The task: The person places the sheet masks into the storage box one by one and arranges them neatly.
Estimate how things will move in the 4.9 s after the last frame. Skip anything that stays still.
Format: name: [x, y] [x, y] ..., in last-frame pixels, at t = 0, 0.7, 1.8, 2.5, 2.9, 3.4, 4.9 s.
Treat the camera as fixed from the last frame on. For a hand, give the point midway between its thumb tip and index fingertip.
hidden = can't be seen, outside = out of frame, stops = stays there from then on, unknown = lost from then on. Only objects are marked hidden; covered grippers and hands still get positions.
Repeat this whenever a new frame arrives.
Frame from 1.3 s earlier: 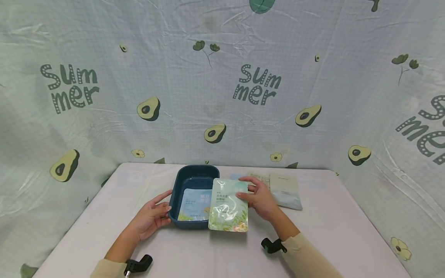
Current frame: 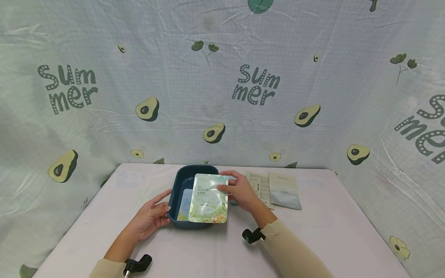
green floral sheet mask packet: [209, 198] [201, 196] [195, 198] [195, 199] [196, 199] [196, 199] [196, 204]
right hand: [215, 180] [207, 178] [198, 180] [201, 184] [202, 184] [203, 184] [210, 184]

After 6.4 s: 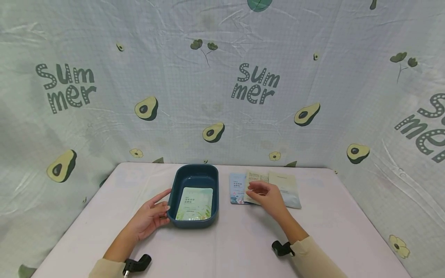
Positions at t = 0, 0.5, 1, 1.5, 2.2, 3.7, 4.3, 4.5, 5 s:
right hand: [244, 188] [259, 188] [272, 184] [279, 182] [284, 176] stops

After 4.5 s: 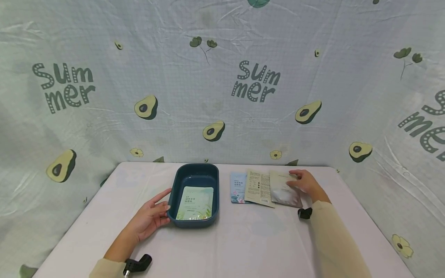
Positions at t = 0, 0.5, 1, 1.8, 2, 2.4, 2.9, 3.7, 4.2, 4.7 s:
silver foil sheet mask packet: [285, 189] [283, 189] [282, 189] [281, 189] [281, 189] [280, 189] [280, 189] [279, 189] [278, 191] [277, 194]

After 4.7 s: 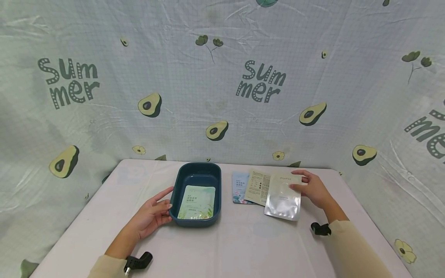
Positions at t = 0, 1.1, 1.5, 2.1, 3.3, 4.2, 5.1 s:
silver foil sheet mask packet: [284, 196] [275, 199] [269, 201] [262, 202] [243, 203] [226, 198] [210, 194]
right hand: [287, 179] [280, 182] [274, 183] [266, 184] [248, 183] [233, 180] [218, 175]

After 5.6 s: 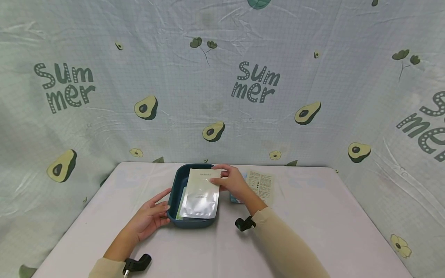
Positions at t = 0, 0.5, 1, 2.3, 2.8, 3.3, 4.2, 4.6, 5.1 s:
silver foil sheet mask packet: [202, 193] [196, 194] [195, 196] [195, 197] stops
right hand: [208, 174] [201, 173] [200, 177] [204, 179] [212, 176] [224, 176] [249, 172] [257, 170] [262, 170]

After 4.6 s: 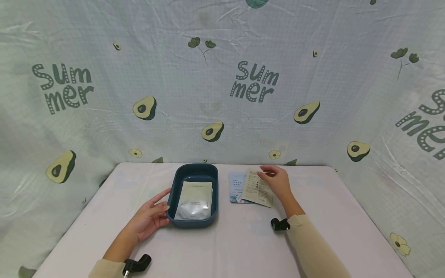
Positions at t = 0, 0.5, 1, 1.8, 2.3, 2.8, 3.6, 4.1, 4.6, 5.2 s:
right hand: [256, 170] [261, 170] [263, 171] [262, 174] stops

